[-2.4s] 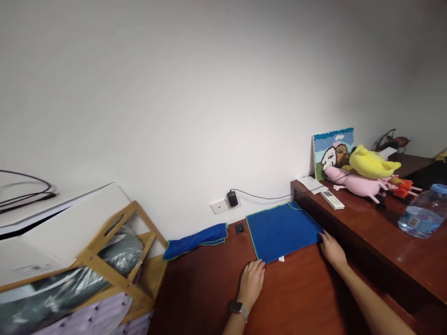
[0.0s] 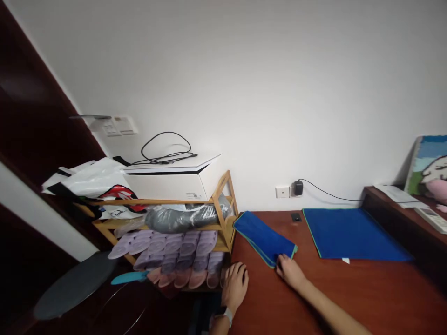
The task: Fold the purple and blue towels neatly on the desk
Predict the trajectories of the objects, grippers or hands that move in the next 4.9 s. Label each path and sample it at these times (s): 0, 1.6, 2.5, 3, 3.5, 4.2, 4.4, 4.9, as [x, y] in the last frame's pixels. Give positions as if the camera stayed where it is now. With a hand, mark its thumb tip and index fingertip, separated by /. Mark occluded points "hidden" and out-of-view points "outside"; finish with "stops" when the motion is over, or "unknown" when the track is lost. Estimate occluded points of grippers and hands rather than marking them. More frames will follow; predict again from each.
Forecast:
blue towel with green trim: [265, 238] outside [319, 296] [304, 308] [307, 311] [299, 313] [308, 310] [308, 304]
left hand: [244, 273]/[248, 267] [189, 327]/[184, 302] [233, 325]/[228, 313] unknown

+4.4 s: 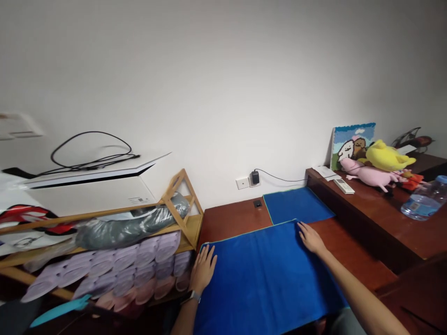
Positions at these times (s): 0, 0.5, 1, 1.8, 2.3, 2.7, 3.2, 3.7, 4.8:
left hand: [214, 257]/[213, 247] [214, 252]/[213, 243] [215, 252]/[212, 242] [217, 254]/[214, 244] [238, 245]/[237, 235] [238, 245]/[237, 234] [253, 264]/[252, 252] [234, 280]/[233, 264] [244, 293]/[255, 275]
right hand: [300, 232]/[298, 225] [299, 218]/[297, 216] [279, 238]/[277, 228] [291, 233]/[290, 223] [272, 235]/[271, 224] [290, 229]/[289, 219] [272, 257]/[270, 244] [291, 260]/[289, 247] [292, 281]/[275, 272]

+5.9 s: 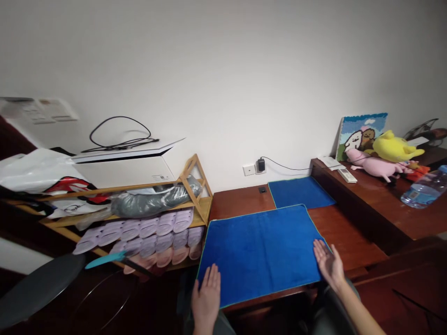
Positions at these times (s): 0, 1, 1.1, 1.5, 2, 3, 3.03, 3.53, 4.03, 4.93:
left hand: [199, 279]/[207, 266] [184, 271]/[188, 258] [193, 266]/[196, 254] [201, 277]/[203, 264] [206, 275]/[210, 267] [216, 252]/[219, 244] [211, 254]/[213, 246] [232, 240]/[237, 233] [198, 256]/[201, 246] [217, 237]/[220, 229]
right hand: [328, 245]/[319, 241] [338, 235]/[329, 231] unknown

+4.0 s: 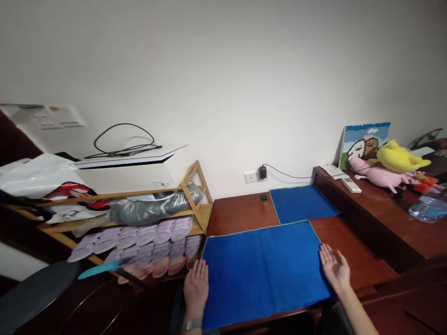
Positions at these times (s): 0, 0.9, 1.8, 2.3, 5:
blue towel with green trim: [264, 272] [264, 272] [264, 264] [265, 266] [234, 287]
left hand: [196, 267]/[199, 256] [217, 247]/[219, 238] unknown
right hand: [330, 248]/[325, 242] [305, 233]/[300, 230] [312, 221]/[311, 219] [299, 226]/[298, 222] [214, 232]/[210, 233]

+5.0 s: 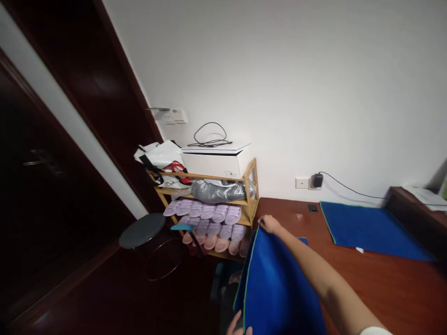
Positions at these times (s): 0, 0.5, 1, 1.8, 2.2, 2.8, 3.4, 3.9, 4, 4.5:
blue towel with green trim: [278, 284] [272, 277] [269, 285] [383, 328] [341, 300] [303, 252] [304, 269] stops
right hand: [263, 224]/[259, 224] [256, 234]/[252, 234] [284, 219]/[284, 219] outside [402, 255]/[397, 253] [321, 286]/[319, 270] [333, 316]/[332, 291] [335, 285]/[321, 274] [350, 291]/[335, 281] [340, 280]/[326, 271]

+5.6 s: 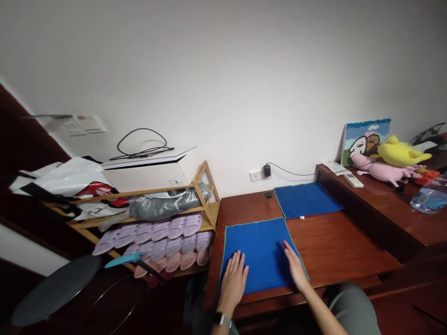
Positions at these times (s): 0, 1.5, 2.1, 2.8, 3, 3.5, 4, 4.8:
left hand: [247, 268]/[245, 253] [231, 255]/[232, 247] [249, 255]/[247, 242] [246, 245]/[243, 234] [256, 239]/[254, 229] [245, 235]/[243, 227] [237, 235]/[232, 228] [263, 240]/[261, 230]

